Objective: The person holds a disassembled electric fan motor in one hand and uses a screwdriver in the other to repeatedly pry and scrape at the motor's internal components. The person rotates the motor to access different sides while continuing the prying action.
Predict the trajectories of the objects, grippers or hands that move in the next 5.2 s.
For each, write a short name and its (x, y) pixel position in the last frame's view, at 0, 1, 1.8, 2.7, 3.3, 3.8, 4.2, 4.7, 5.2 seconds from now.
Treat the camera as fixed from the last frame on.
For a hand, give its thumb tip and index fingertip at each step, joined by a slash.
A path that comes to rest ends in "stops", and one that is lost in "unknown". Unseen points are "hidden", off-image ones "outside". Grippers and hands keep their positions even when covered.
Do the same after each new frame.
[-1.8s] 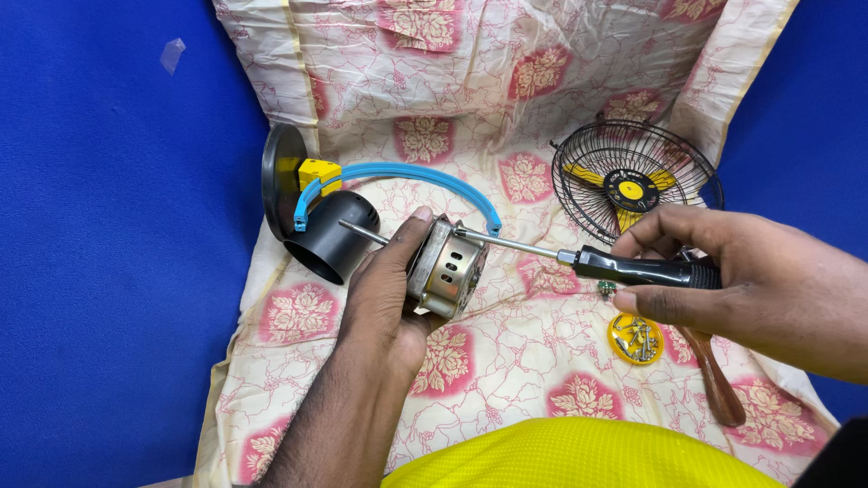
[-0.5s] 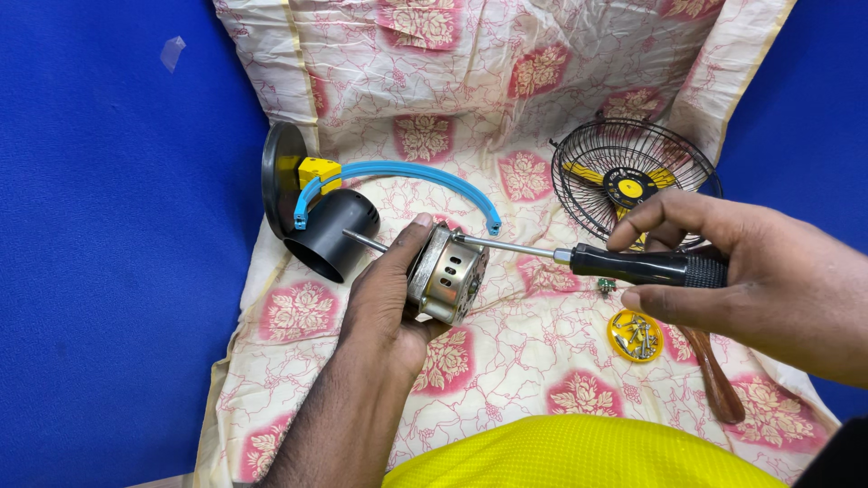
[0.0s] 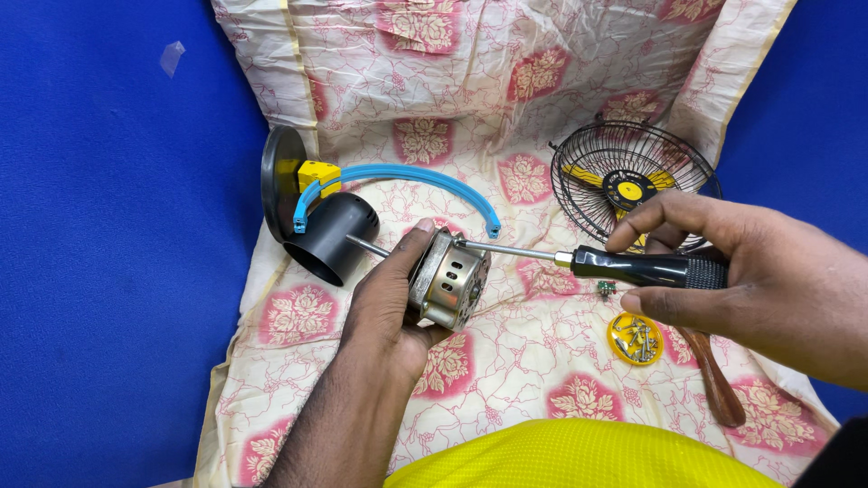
metal fan motor: (449, 281) (450, 285) (452, 291) (453, 291) (454, 290) (452, 274) (445, 258) (446, 264) (457, 259)
left hand: (424, 228)/(434, 235) (421, 234)/(437, 244) (423, 240)/(441, 252) (425, 239)/(443, 252) (427, 238)/(443, 251) (415, 234)/(434, 227) (402, 216)/(432, 218) (409, 218)/(440, 219) (415, 222)/(443, 228)
right hand: (631, 297)/(628, 259) (636, 291)/(628, 244) (637, 286)/(634, 261) (623, 284)/(626, 276) (622, 300)/(622, 263) (652, 304)/(637, 254) (654, 266)/(641, 267) (623, 276)/(618, 283) (646, 253)/(638, 278)

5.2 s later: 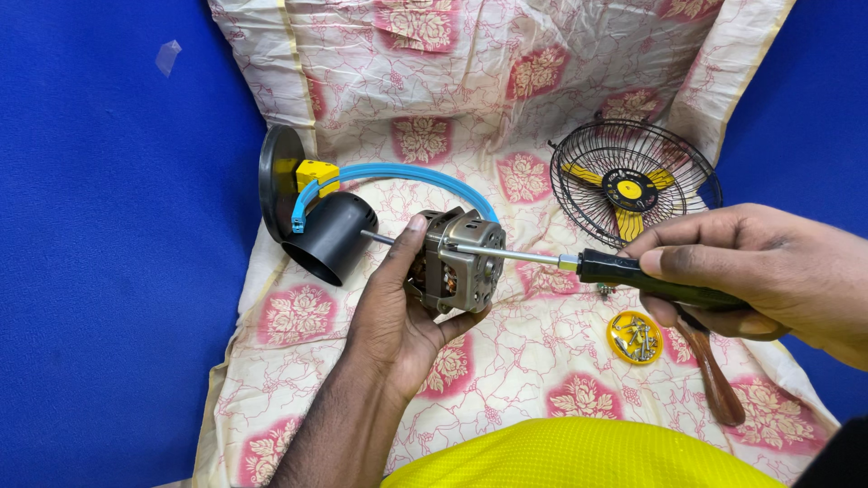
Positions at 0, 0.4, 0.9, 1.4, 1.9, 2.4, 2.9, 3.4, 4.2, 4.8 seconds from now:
metal fan motor: (456, 262) (446, 264) (449, 266) (447, 265) (450, 271) (456, 277) stops
black-handled screwdriver: (602, 268) (586, 282) (583, 289) (577, 278) (582, 277) stops
left hand: (414, 225)/(442, 230) (403, 224)/(431, 222) (411, 223)/(439, 225) (411, 219)/(435, 224) (408, 221)/(441, 230) (406, 229)/(446, 240) stops
right hand: (644, 255)/(637, 280) (621, 272)/(643, 327) (619, 288)/(615, 314) (615, 295)/(603, 286) (611, 304)/(609, 291) (626, 296)/(617, 259) (625, 299)/(619, 259) (633, 302)/(618, 259) (622, 304)/(619, 262) (624, 308)/(605, 260)

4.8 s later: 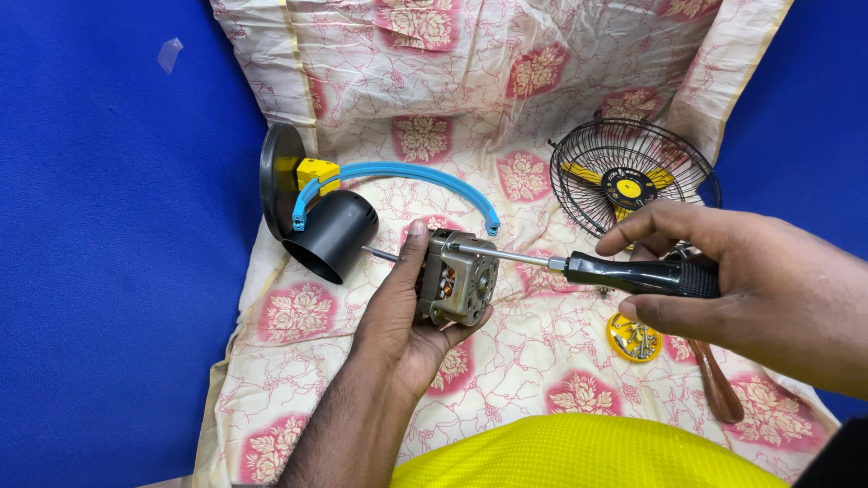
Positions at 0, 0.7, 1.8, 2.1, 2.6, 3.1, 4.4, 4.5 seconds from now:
metal fan motor: (456, 278) (455, 277) (454, 310) (450, 310) (445, 314) (448, 312) (448, 303) (448, 302)
black-handled screwdriver: (587, 270) (591, 253) (563, 232) (549, 233) (550, 255) (552, 269) stops
left hand: (415, 229)/(450, 244) (406, 231)/(444, 244) (417, 263)/(447, 284) (409, 267)/(442, 284) (403, 271)/(439, 286) (412, 267)/(442, 286) (411, 260)/(439, 277) (412, 259)/(440, 277)
right hand: (626, 306)/(607, 257) (646, 274)/(627, 249) (625, 206)/(633, 200) (585, 200)/(573, 183) (595, 241)/(597, 235) (590, 257)/(600, 258) (587, 271)/(583, 245) (591, 254)/(601, 265)

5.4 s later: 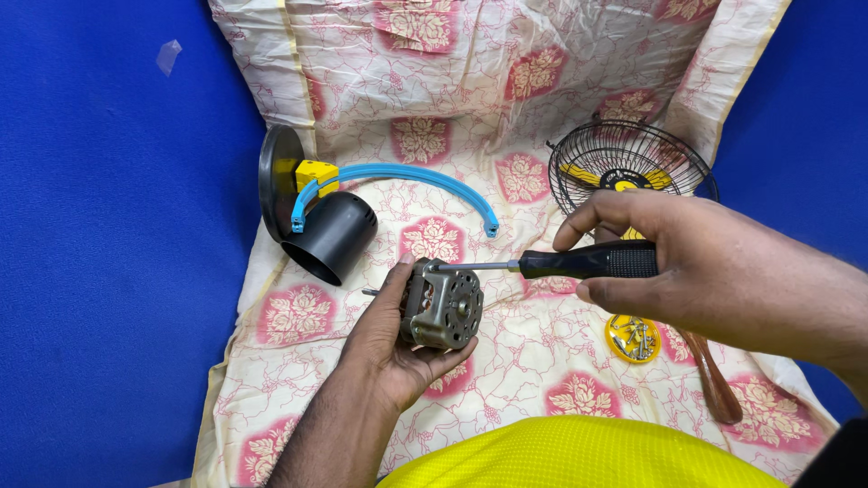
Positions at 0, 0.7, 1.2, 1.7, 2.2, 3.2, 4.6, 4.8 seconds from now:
black-handled screwdriver: (547, 264) (552, 273) (551, 272) (551, 278) stops
right hand: (586, 292)/(582, 268) (583, 262)/(590, 278) (578, 276)/(593, 276) (577, 290)/(583, 277) (584, 284)/(584, 276) (588, 278)/(611, 305) (594, 292)/(607, 309) (586, 303)/(599, 296)

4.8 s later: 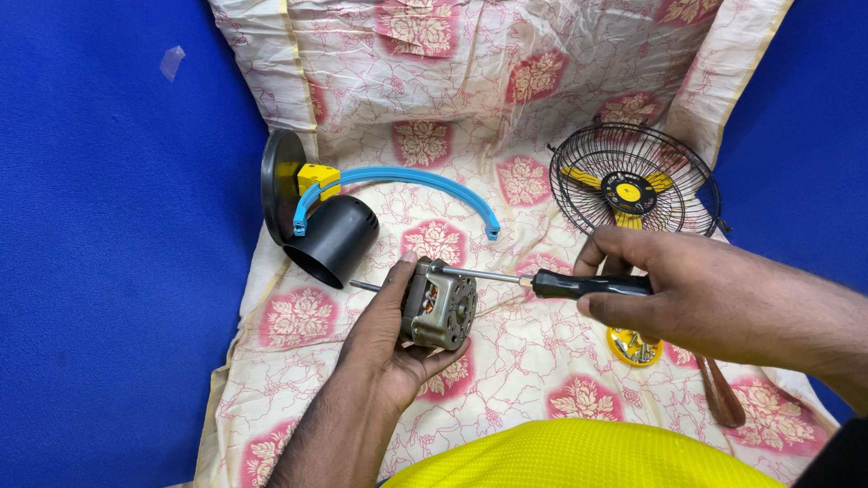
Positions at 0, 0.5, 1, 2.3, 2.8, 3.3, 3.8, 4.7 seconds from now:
metal fan motor: (438, 304) (436, 301) (442, 306) (436, 320) (422, 311) (429, 323) stops
black-handled screwdriver: (552, 285) (552, 279) (589, 273) (619, 292) (568, 302) (539, 275) (538, 286) (542, 293)
left hand: (407, 259)/(433, 282) (405, 255)/(426, 281) (409, 246)/(432, 276) (402, 265)/(422, 281) (372, 252)/(404, 273) (378, 277)/(419, 289) (390, 282)/(424, 292) (392, 280)/(423, 295)
right hand: (586, 305)/(599, 298) (589, 308)/(594, 285) (626, 313)/(622, 267) (666, 330)/(655, 286) (613, 346)/(610, 311) (579, 312)/(583, 250) (570, 294)/(582, 294) (582, 314)/(590, 301)

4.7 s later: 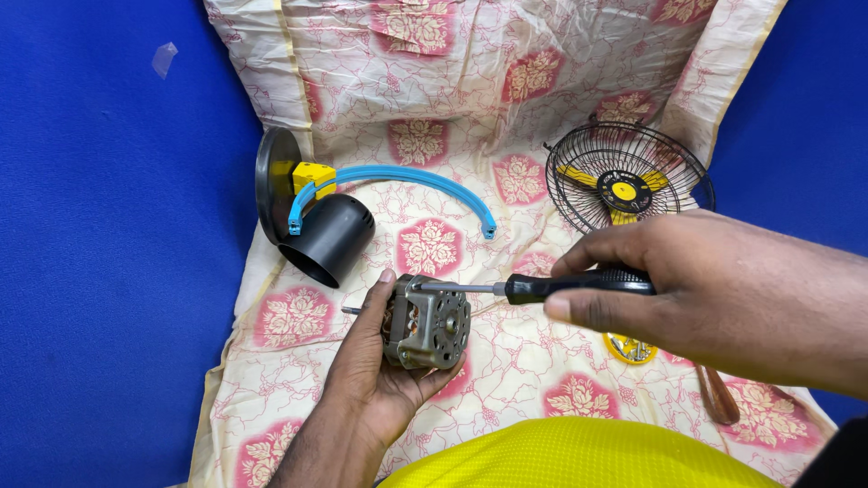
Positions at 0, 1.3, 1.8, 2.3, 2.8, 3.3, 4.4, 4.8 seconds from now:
black-handled screwdriver: (534, 289) (533, 273) (537, 269) (541, 274) (540, 281) (546, 284) stops
left hand: (385, 277)/(417, 293) (377, 274)/(407, 287) (381, 269)/(411, 285) (385, 265)/(410, 283) (386, 264)/(411, 282) (388, 257)/(412, 282) (390, 260)/(414, 285) (392, 264)/(416, 283)
right hand: (575, 310)/(583, 297) (565, 302)/(556, 261) (556, 296)/(542, 253) (573, 299)/(567, 265) (585, 309)/(582, 283) (590, 297)/(594, 294) (604, 317)/(597, 294) (590, 311)/(592, 290)

